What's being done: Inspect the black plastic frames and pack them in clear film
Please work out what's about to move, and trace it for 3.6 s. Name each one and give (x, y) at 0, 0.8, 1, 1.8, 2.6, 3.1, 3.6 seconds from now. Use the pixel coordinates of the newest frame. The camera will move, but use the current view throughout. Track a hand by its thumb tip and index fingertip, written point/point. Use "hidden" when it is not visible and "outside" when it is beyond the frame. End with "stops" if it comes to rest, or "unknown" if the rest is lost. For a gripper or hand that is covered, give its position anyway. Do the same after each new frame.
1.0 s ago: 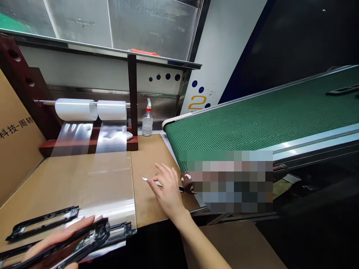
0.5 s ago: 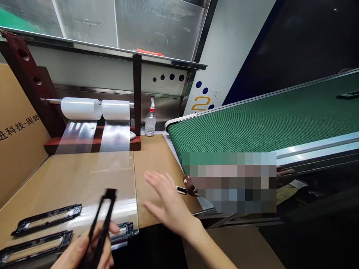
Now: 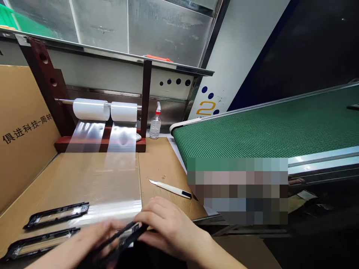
black plastic frame: (115, 244) (117, 215) (117, 215) (115, 213) (115, 213) (115, 213) hidden
white utility knife: (171, 189) (171, 189) (171, 189) (166, 185) (114, 216) (164, 213) (89, 221)
right hand: (139, 239)/(135, 222) (130, 222)/(130, 204) (130, 222)/(130, 205) (169, 189)/(166, 188) (124, 223)/(119, 217) (168, 211)/(162, 212) (98, 224)/(88, 216)

